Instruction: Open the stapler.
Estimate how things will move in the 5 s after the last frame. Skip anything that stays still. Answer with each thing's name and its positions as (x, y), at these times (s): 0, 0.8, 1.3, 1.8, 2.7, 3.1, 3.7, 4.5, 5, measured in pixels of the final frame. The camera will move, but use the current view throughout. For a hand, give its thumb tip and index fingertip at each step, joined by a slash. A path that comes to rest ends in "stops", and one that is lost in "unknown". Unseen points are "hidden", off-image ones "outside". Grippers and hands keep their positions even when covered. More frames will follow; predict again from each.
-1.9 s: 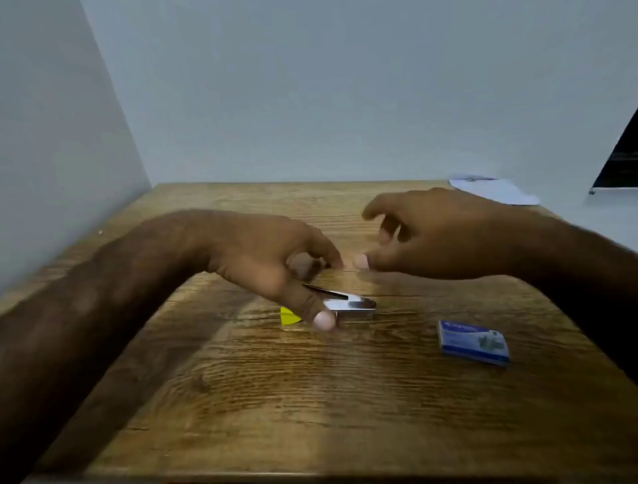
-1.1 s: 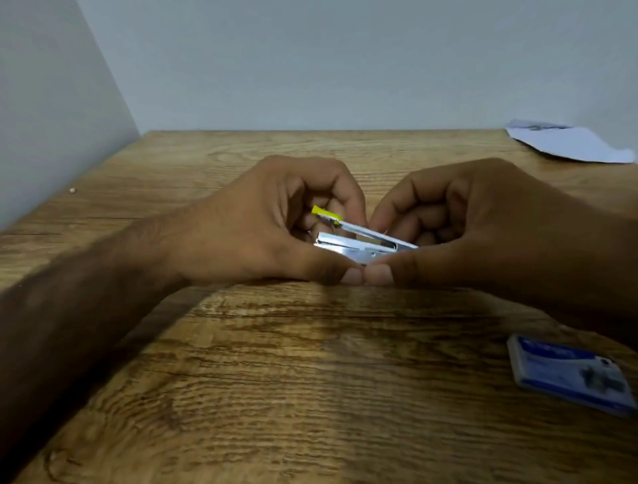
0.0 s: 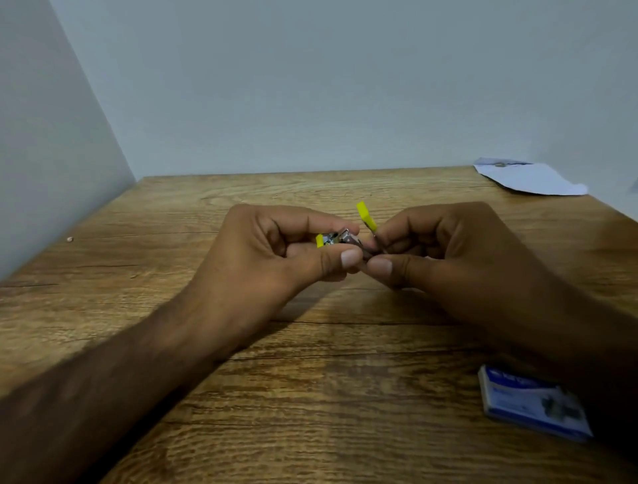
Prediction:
silver stapler with yellow tips: (355, 239) (390, 243) (368, 254) (348, 276) (371, 270) (372, 270) (372, 269) (363, 275) (358, 275)
left hand: (355, 256)/(359, 233) (333, 229)/(339, 215) (311, 255)/(318, 221) (287, 286)/(315, 259) (382, 279)/(412, 253) (383, 283)/(399, 266) (386, 282)/(361, 267) (353, 288)/(353, 285) (347, 290)/(350, 287)
right hand: (366, 265)/(359, 248) (390, 217)/(385, 210) (391, 244)/(375, 232) (381, 282)/(383, 260) (387, 277)/(383, 262) (390, 271)/(378, 261) (388, 272)/(378, 263) (384, 274)/(382, 251) (385, 272)/(384, 255)

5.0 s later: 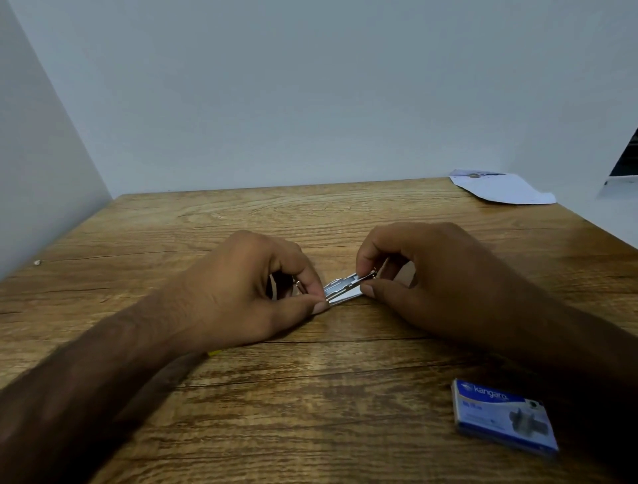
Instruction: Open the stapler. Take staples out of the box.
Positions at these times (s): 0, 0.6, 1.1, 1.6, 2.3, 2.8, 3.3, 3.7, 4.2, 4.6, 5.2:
silver stapler with yellow tips: (334, 291) (335, 290) (342, 287) (349, 285) (346, 288) (346, 291) (347, 293) (350, 284) (361, 298) (317, 316) (317, 316)
short strip of staples: (336, 285) (336, 285) (336, 285) (336, 285) (336, 285) (340, 281) (339, 281) (344, 264) (453, 266) outside outside
left hand: (323, 308)/(325, 304) (327, 304)/(325, 302) (337, 299)/(337, 298) (343, 299)/(353, 294) (345, 302)/(353, 291) (346, 299)/(355, 290) (346, 301)/(354, 289) (347, 297)/(351, 290) (350, 311)/(365, 281) (353, 255)/(365, 226) (565, 473)/(553, 385)
right hand: (361, 287)/(359, 270) (362, 279)/(356, 270) (356, 287)/(350, 277) (355, 288)/(345, 275) (351, 284)/(346, 283) (348, 274)/(352, 286) (344, 270)/(349, 288) (351, 251)/(349, 276) (439, 248)/(436, 255) outside outside

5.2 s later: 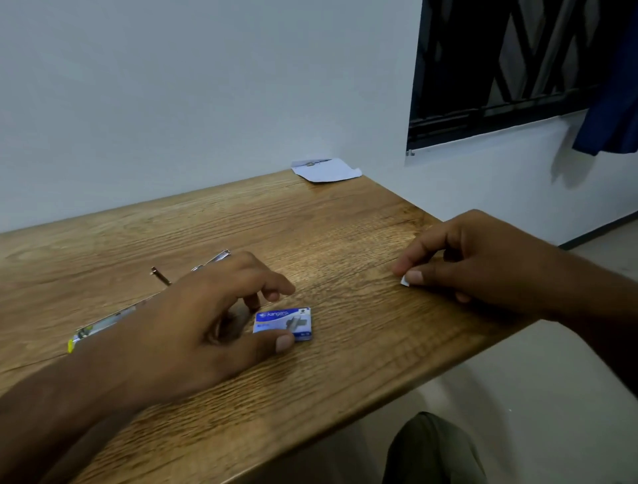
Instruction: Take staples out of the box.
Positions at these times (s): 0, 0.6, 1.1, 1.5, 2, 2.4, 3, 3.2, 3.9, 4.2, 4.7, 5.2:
blue staple box: (283, 323) (285, 287) (293, 289) (295, 291) (302, 284) (287, 293) (280, 302) (276, 301) (279, 301) (283, 300) (290, 302) (298, 294)
short strip of staples: (405, 281) hidden hidden hidden hidden hidden hidden hidden hidden hidden (386, 284) (386, 284)
strip of staples: hidden hidden hidden hidden hidden hidden hidden hidden (275, 287) (271, 280) (263, 286) (262, 273)
left hand: (292, 339)/(301, 293) (300, 301)/(296, 283) (292, 312)/(287, 274) (290, 316)/(285, 279) (291, 320)/(268, 296) (287, 325)/(263, 301) (286, 324)/(265, 303) (288, 321)/(264, 301) (288, 321)/(265, 303) (289, 320)/(266, 301) (287, 313)/(271, 296) (287, 315)/(273, 292)
right hand: (403, 270)/(393, 267) (305, 300)/(292, 261) (308, 297)/(291, 275) (311, 299)/(295, 275) (328, 289)/(309, 248) (272, 292)/(277, 294) (269, 293)/(284, 273) (266, 294)/(281, 277) (268, 288)/(280, 284) (271, 285)/(267, 274) (264, 306)/(258, 285) (255, 292)/(254, 271)

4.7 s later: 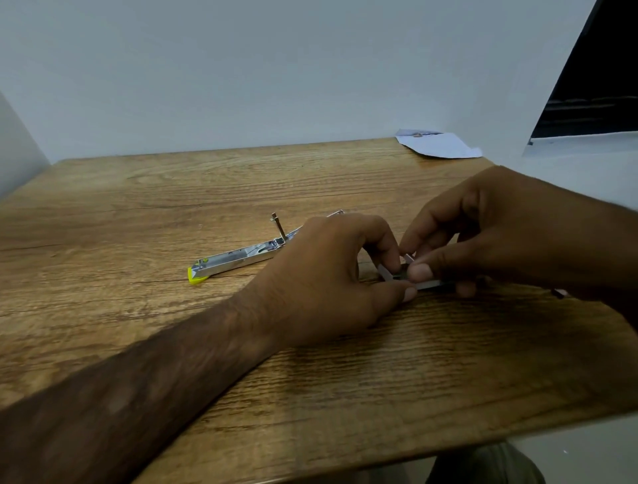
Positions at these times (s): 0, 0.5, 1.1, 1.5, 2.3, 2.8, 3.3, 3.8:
blue staple box: (424, 282) (433, 276) (433, 269) (431, 269) (429, 271) (399, 269) (433, 279) (466, 280)
strip of staples: (410, 258) (426, 244) (465, 257) (461, 258) (461, 257) (415, 261) (445, 259) (441, 214)
left hand: (417, 294)/(401, 271) (414, 296)/(402, 266) (424, 297)/(414, 269) (421, 294)/(410, 273) (410, 298)/(390, 273) (414, 301)/(382, 262) (429, 302)/(421, 281) (354, 208)/(350, 212)
right hand: (414, 282)/(396, 256) (430, 265)/(403, 239) (471, 272)/(437, 253) (445, 270)/(440, 253) (445, 267)/(443, 250) (401, 272)/(408, 265) (452, 276)/(425, 259) (457, 239)/(444, 222)

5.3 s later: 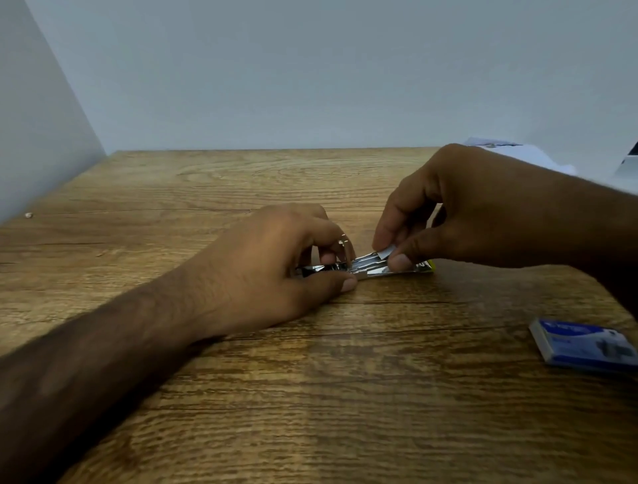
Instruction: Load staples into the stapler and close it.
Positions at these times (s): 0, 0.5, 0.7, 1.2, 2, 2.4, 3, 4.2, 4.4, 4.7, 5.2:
silver stapler with yellow tips: (354, 266) (355, 266) (355, 267) (356, 266) (353, 259) (358, 260) (362, 261) (340, 241) (345, 235) (341, 255) (347, 258)
left hand: (361, 280)/(353, 266) (361, 279)/(357, 264) (362, 278)/(355, 265) (357, 275)/(350, 264) (338, 247)/(339, 234) (351, 249)/(362, 246) (353, 251)/(366, 248) (336, 227)/(340, 208) (335, 212)/(341, 217) (341, 230)/(346, 226) (346, 238)/(338, 240)
right hand: (385, 267)/(371, 250) (388, 280)/(371, 250) (392, 281)/(363, 241) (394, 288)/(355, 267) (410, 257)/(395, 246) (388, 257)/(376, 249) (388, 260)/(381, 236) (364, 205)/(367, 169) (368, 195)/(363, 173) (360, 214)/(354, 192) (359, 221)/(352, 199)

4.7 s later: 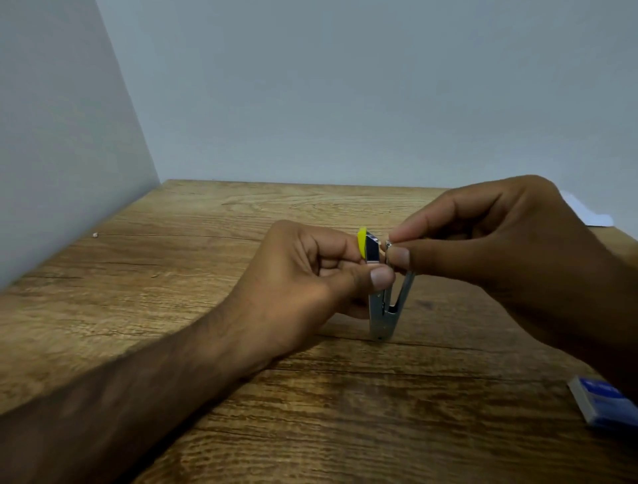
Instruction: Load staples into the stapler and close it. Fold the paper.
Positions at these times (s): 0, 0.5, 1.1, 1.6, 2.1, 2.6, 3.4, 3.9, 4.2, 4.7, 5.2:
silver stapler with yellow tips: (382, 297) (385, 301) (390, 297) (391, 285) (393, 282) (368, 236) (377, 257) (356, 353) (348, 373) (351, 370) hidden
left hand: (380, 272)/(384, 268) (383, 280)/(375, 281) (391, 277)/(395, 271) (386, 266)/(390, 257) (387, 263)/(391, 254) (380, 252)/(378, 245) (387, 287)/(369, 230) (330, 188)/(341, 237) (348, 208)/(348, 254) (413, 198)/(428, 210) (518, 186)/(540, 202)
right hand: (405, 264)/(396, 241) (402, 269)/(394, 247) (406, 261)/(391, 243) (408, 247)/(393, 233) (415, 239)/(398, 222) (370, 281)/(355, 232) (387, 286)/(363, 243) (378, 370)/(349, 337) (364, 391)/(341, 355) (398, 294)/(382, 267) (583, 195)/(552, 188)

